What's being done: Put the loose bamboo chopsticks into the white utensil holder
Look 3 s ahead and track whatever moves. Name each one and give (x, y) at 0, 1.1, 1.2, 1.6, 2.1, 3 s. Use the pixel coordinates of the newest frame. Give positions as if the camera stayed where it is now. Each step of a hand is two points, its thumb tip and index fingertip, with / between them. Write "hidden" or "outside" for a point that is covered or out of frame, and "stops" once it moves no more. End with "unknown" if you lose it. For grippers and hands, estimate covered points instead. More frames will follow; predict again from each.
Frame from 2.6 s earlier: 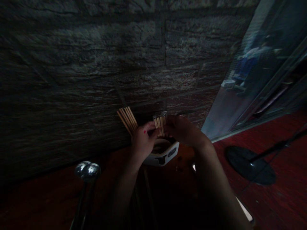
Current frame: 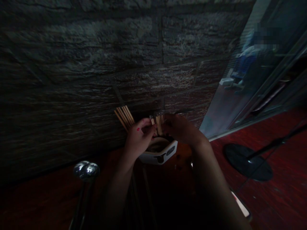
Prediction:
left hand: (158, 125)/(157, 123) (159, 126)/(155, 121) (159, 125)/(155, 120) (159, 125)/(155, 120) (160, 126)/(154, 119) (157, 132)/(149, 118)
right hand: (164, 125)/(158, 125) (164, 125)/(161, 126) (164, 126)/(161, 127) (167, 132)/(165, 137) (163, 131)/(161, 128) (164, 137)/(162, 141)

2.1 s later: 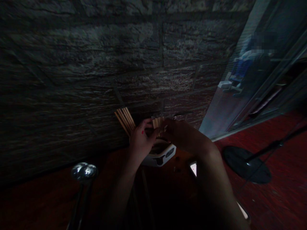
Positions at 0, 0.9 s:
left hand: (159, 128)/(154, 120) (157, 134)/(149, 120)
right hand: (162, 132)/(160, 130) (163, 139)/(162, 143)

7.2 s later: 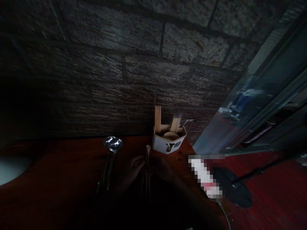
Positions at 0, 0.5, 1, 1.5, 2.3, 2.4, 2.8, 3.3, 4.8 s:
left hand: (146, 160)/(145, 157) (144, 159)/(146, 158) (148, 165)/(151, 161) (146, 149)/(147, 144) (161, 117)/(161, 114) (160, 117)/(162, 115) (162, 118)/(163, 116) (160, 119)/(161, 120) (160, 122)/(159, 115)
right hand: (144, 168)/(143, 164) (146, 165)/(144, 164) (151, 161)/(149, 159) (165, 135)/(164, 139) (161, 116)/(159, 110) (161, 116)/(158, 111) (162, 120)/(158, 115) (160, 120)/(156, 117) (158, 125)/(153, 122)

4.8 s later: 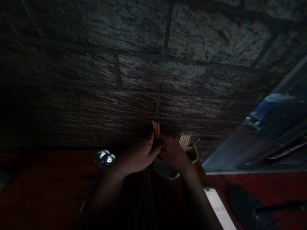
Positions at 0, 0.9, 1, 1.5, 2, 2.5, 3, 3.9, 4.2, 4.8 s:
tan bamboo chopsticks bunch: (156, 134) (159, 137) (159, 137) (163, 143) (164, 146) (163, 147) (165, 144) stops
left hand: (161, 145)/(160, 133) (155, 132)/(160, 128) (155, 132)/(160, 127) (158, 146)/(163, 140) (163, 151)/(167, 148) (162, 152)/(166, 144) (167, 146)/(172, 141) (160, 146)/(163, 138) (162, 144)/(164, 137) (165, 147)/(167, 138)
right hand: (159, 146)/(152, 142) (157, 145)/(152, 142) (157, 145)/(153, 143) (162, 151)/(158, 149) (163, 157)/(160, 157) (162, 156)/(159, 155) (163, 154)/(160, 152) (162, 152)/(157, 152) (161, 153)/(158, 154) (160, 156)/(157, 159)

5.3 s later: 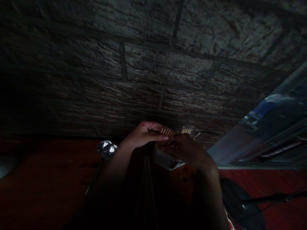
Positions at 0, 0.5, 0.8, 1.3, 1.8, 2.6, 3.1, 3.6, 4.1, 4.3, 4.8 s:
plastic-wrapped chopsticks bunch: (186, 131) (186, 131) (186, 131) (186, 131) (186, 131) (186, 131) (186, 131) (186, 131) (186, 131) (186, 131) (183, 138)
left hand: (168, 140)/(170, 132) (164, 139)/(166, 129) (164, 142)/(166, 134) (165, 142)/(166, 137) (165, 145)/(166, 140) (162, 142)/(164, 136) (163, 139)/(165, 134) (163, 141)/(165, 137) (164, 143)/(167, 135) (162, 140)/(165, 131) (157, 122)/(159, 122)
right hand: (163, 147)/(161, 149) (166, 148)/(162, 147) (164, 148)/(162, 149) (166, 148)/(165, 150) (165, 148)/(166, 153) (168, 149)/(163, 145) (169, 147)/(163, 146) (168, 148)/(163, 146) (174, 149)/(169, 145) (192, 138)/(192, 131) (183, 131)/(182, 129)

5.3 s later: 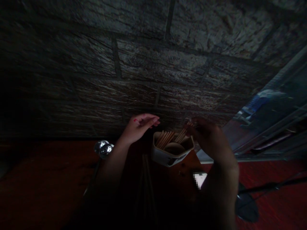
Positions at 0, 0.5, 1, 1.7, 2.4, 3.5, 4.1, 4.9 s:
plastic-wrapped chopsticks bunch: (182, 133) (192, 126) (163, 128) stops
left hand: (157, 119)/(159, 119) (160, 122)/(162, 119) (161, 131)/(164, 124) (159, 130)/(160, 128) (158, 128)/(161, 128) (159, 129)/(162, 129) (159, 130)/(162, 129) (159, 131)/(163, 126)
right hand: (187, 128)/(186, 127) (199, 124)/(199, 122) (163, 125)/(162, 123) (162, 135)/(160, 132) unknown

